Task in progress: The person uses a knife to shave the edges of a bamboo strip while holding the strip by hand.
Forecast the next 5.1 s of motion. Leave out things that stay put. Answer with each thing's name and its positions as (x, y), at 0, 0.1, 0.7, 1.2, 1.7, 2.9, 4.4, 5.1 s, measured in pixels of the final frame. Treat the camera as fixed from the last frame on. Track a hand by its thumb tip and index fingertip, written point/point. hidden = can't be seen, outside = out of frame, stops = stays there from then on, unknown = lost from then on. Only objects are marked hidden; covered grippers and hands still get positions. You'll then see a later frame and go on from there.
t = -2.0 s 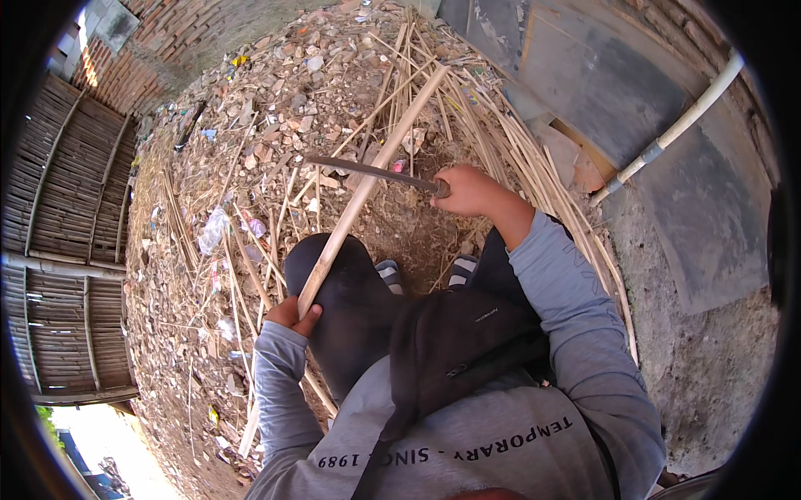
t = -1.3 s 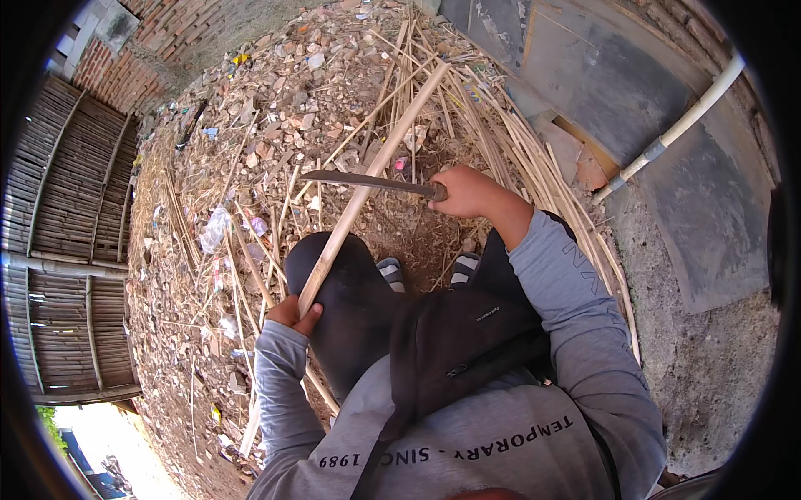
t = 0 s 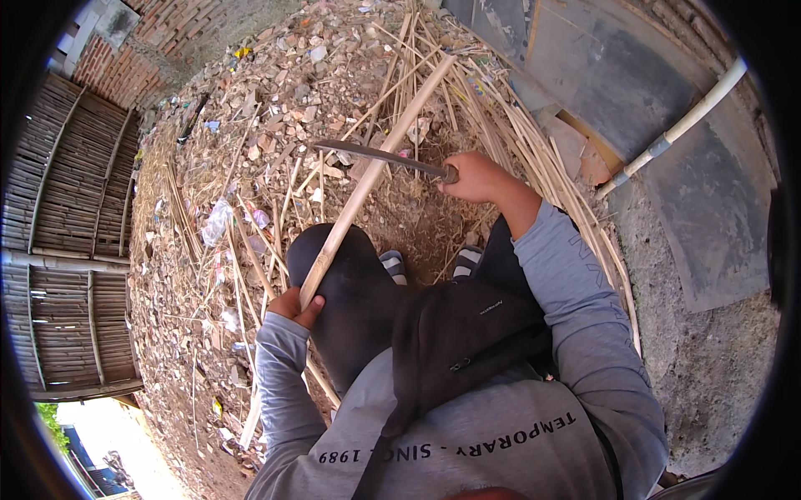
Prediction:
long dark-bladed knife: (392, 157) (391, 158) (391, 157) (392, 158) (392, 158) (396, 160) (388, 181) (392, 162)

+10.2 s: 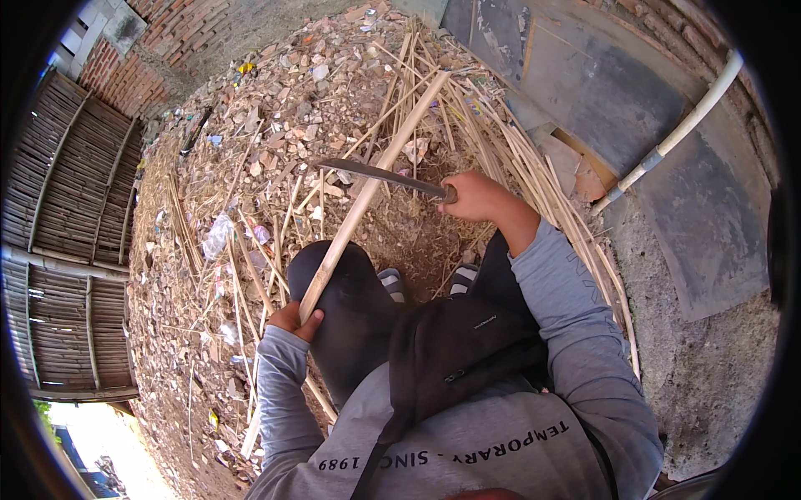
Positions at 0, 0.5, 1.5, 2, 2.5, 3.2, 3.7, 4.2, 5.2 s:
long dark-bladed knife: (394, 177) (394, 177) (391, 177) (394, 176) (394, 178) (393, 178) (392, 201) (386, 199) (389, 191)

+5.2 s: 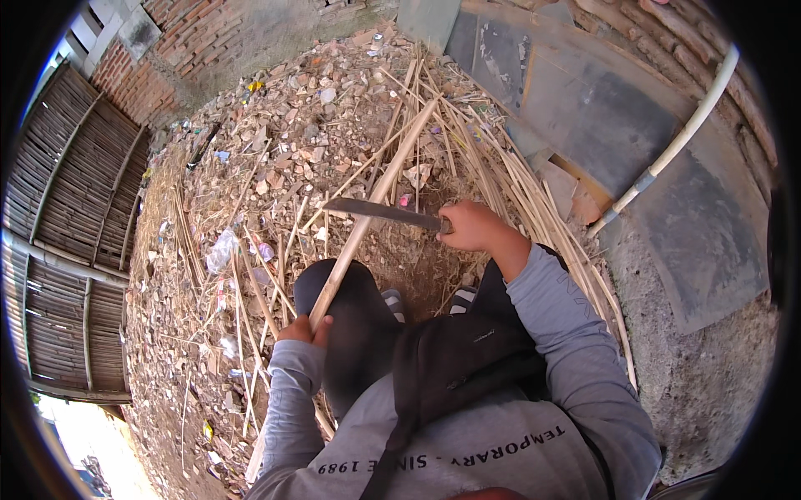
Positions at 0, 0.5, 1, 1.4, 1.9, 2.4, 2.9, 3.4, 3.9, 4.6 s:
long dark-bladed knife: (394, 214) (389, 229) (396, 217) (396, 212) (396, 216) (400, 186) (395, 168) (394, 174) (396, 188) (384, 230)
right hand: (442, 239)/(446, 227) (440, 241)/(443, 230) (442, 239)/(449, 226) (446, 233)/(450, 220) (443, 233)/(447, 218) (449, 210)/(446, 184) (446, 197)/(442, 162) (442, 198)/(440, 151) (442, 215)/(447, 203) (439, 237)/(443, 226)

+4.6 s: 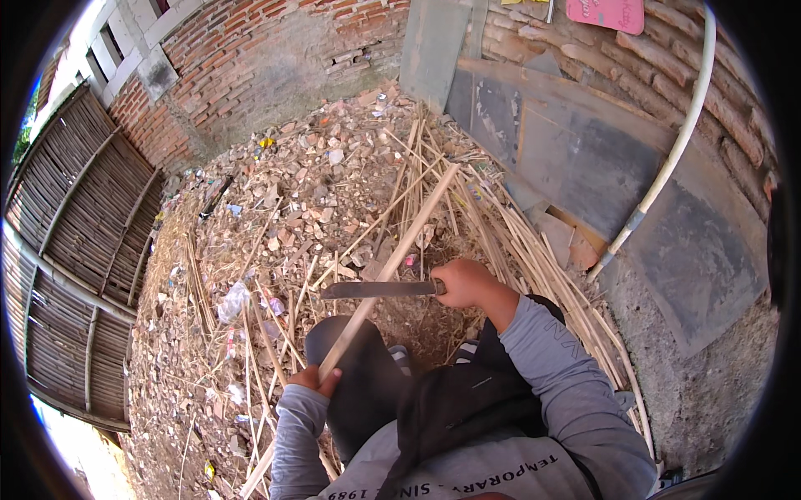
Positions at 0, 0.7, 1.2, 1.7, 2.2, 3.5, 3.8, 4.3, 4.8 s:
long dark-bladed knife: (390, 289) (403, 264) (402, 265) (404, 269) (405, 263) (403, 267) (400, 272) stops

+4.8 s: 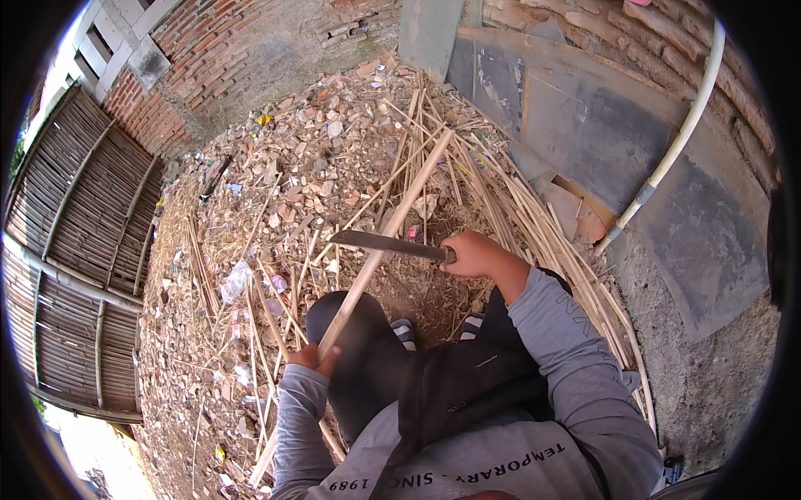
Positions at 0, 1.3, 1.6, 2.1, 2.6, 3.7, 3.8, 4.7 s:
long dark-bladed knife: (399, 246) (398, 245) (400, 251) (394, 270) (398, 264) (403, 256) (408, 243) (409, 239)

